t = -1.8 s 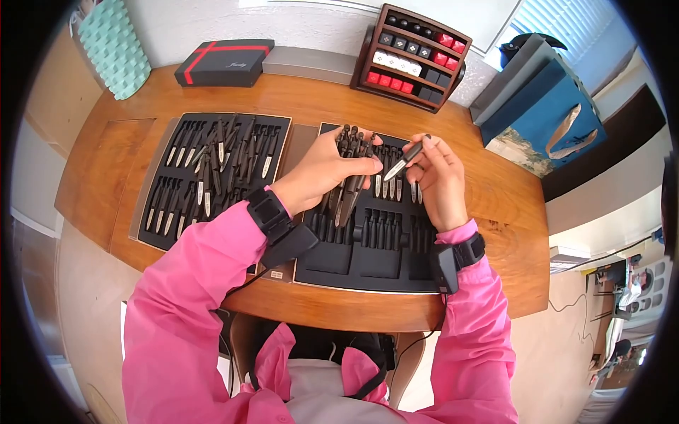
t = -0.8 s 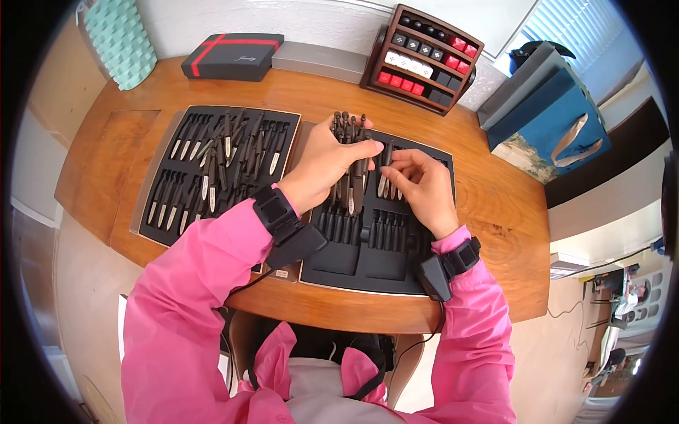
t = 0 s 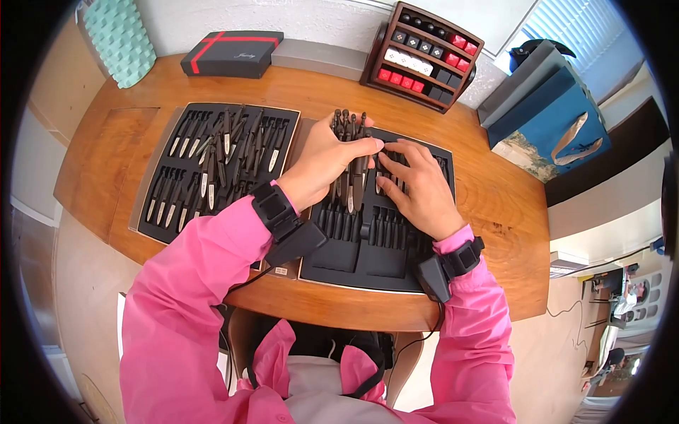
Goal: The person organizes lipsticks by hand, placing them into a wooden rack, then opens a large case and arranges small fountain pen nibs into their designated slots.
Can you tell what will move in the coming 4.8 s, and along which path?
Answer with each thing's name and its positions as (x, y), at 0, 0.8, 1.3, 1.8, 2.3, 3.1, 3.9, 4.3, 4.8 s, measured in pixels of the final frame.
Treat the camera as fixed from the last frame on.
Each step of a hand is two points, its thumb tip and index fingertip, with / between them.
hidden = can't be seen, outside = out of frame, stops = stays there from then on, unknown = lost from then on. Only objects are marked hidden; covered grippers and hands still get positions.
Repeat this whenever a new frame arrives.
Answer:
bundle of dark pen nibs: (350, 159) (346, 159) (347, 157) (333, 146) (353, 154) (348, 152) (360, 163) (377, 176) (359, 174)
left hand: (379, 143)/(370, 125) (377, 142)/(369, 125) (379, 143)/(371, 125) (360, 130)/(355, 116) (376, 132)/(368, 122) (371, 127)/(360, 117) (385, 140)/(376, 130) (403, 162)/(393, 151) (384, 144)/(375, 141)
right hand: (382, 182)/(384, 159) (434, 172)/(437, 156) (451, 185)/(458, 165) (439, 172)/(447, 159) (442, 172)/(446, 161) (399, 172)/(398, 153) (402, 173)/(397, 156) (379, 207)/(398, 210) (401, 193)/(398, 204)

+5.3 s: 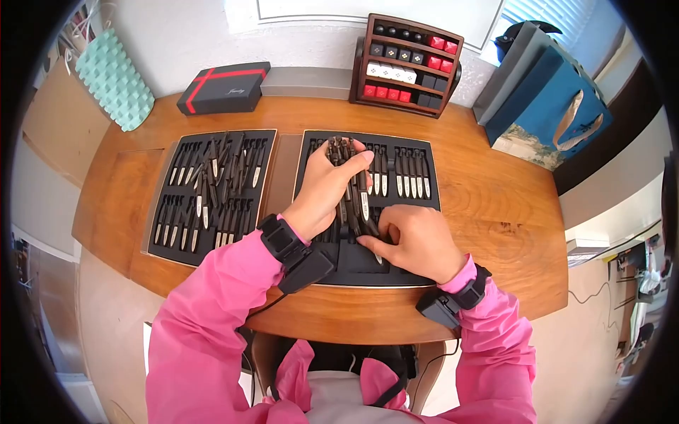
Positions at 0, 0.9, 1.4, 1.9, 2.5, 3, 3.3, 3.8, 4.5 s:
bundle of dark pen nibs: (351, 185) (343, 181) (333, 173) (352, 181) (356, 175) (338, 177) (353, 185) (346, 183) hidden
dark pen nib with silver tip: (378, 226) (371, 216) (375, 230) (347, 225) (352, 227) (389, 185) (397, 200) (410, 192) (436, 232)
left hand: (370, 152)/(363, 151) (355, 141)/(349, 144) (334, 129)/(334, 142) (375, 163)/(366, 157) (383, 168)/(374, 159) (375, 160)/(361, 157) (388, 177)/(373, 169) (377, 171)/(365, 160) unknown
right hand: (368, 239)/(392, 239) (361, 216)/(364, 228) (362, 239)/(359, 242) (346, 243)/(354, 238) (353, 240)/(362, 248) (383, 198)/(374, 207) (386, 198)/(382, 196) (408, 194)/(397, 195) (433, 219)/(429, 210)

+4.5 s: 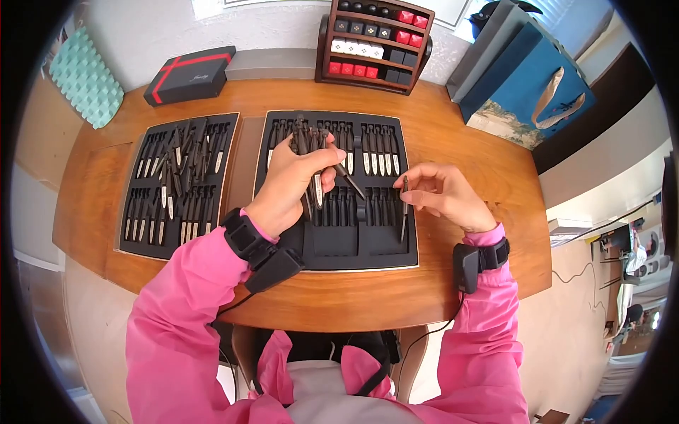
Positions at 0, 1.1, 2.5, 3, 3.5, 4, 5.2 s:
bundle of dark pen nibs: hidden (311, 166) hidden (315, 164) (331, 172) (326, 170) (319, 163)
dark pen nib with silver tip: (404, 210) (399, 220) (397, 223) (397, 223) (390, 224) stops
dark pen nib with silver tip: hidden (346, 181) hidden (347, 186) (359, 203) (364, 206) (390, 219)
right hand: (403, 196)/(398, 188) (402, 222)/(403, 188) (406, 241)/(405, 207) (405, 231)/(410, 206) (381, 196)/(381, 185) (366, 204)/(366, 170) (387, 225)/(388, 189)

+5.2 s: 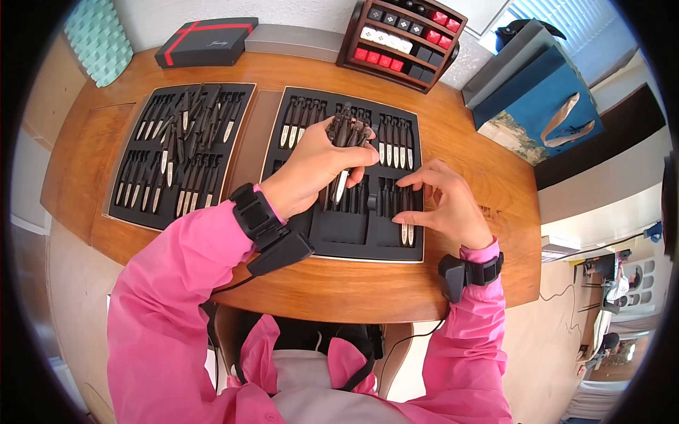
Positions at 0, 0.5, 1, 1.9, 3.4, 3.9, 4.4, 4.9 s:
dark pen nib with silver tip: hidden hidden hidden (350, 172) (401, 209) (396, 213) stops
left hand: (377, 156)/(371, 141) (377, 155)/(370, 139) (377, 151)/(371, 135) (389, 137)/(375, 145) (384, 142)/(369, 141) stops
right hand: (399, 221)/(404, 186) (407, 217)/(413, 195) (410, 216)/(409, 198) (367, 206)/(381, 197) (394, 199)/(409, 195) (391, 200)/(410, 187) (397, 205)/(411, 192) (396, 204)/(399, 187)

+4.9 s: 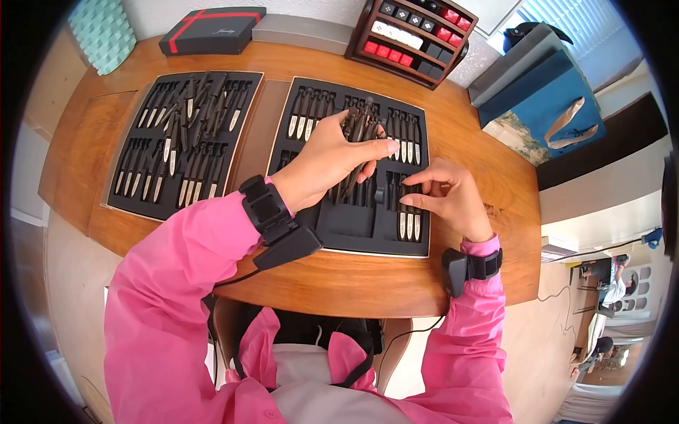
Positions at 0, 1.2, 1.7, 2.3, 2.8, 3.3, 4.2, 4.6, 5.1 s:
dark pen nib with silver tip: hidden (363, 176) (370, 175) (409, 188) (397, 208) stops
left hand: (395, 144)/(382, 142) (396, 134)/(384, 143) (385, 121)/(370, 128) (392, 130)/(375, 135) stops
right hand: (405, 201)/(407, 184) (357, 182)/(379, 188) (370, 194)/(382, 205) (406, 178)/(407, 177) (393, 197)/(411, 202) (401, 197)/(418, 189) (394, 212)/(425, 184) (396, 200)/(428, 180) (363, 185)/(388, 161)

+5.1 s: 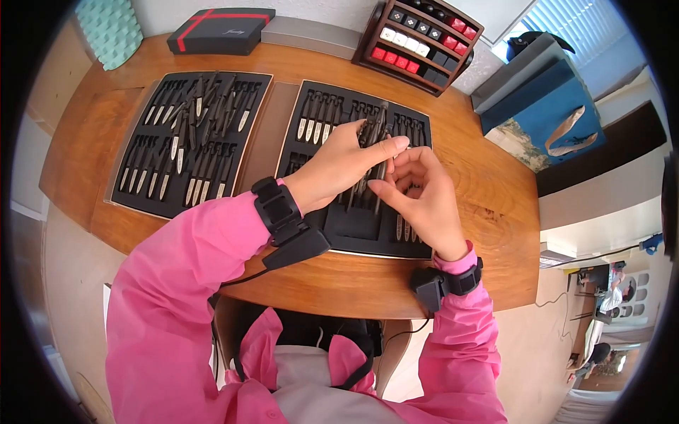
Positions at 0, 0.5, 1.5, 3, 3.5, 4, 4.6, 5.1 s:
bundle of dark pen nibs: (369, 152) (359, 143) (355, 139) (349, 142) (336, 143) (334, 146) (324, 140) (328, 145)
dark pen nib with silver tip: (380, 185) (404, 167) (404, 209) (418, 215) (420, 229) (420, 229) hidden hidden
left hand: (405, 143)/(398, 153) (393, 121)/(387, 132) (384, 109)/(376, 127) (372, 102)/(367, 119) (347, 97)/(347, 117) (349, 105)/(352, 124) (341, 102)/(342, 120) (344, 105)/(346, 125)
right hand: (371, 188)/(395, 166) (415, 184)/(418, 173) (405, 219)/(415, 214) (407, 223)/(413, 176) (401, 163)/(407, 159) (363, 160)/(370, 155) (399, 211)/(403, 206) (380, 231)/(388, 217)

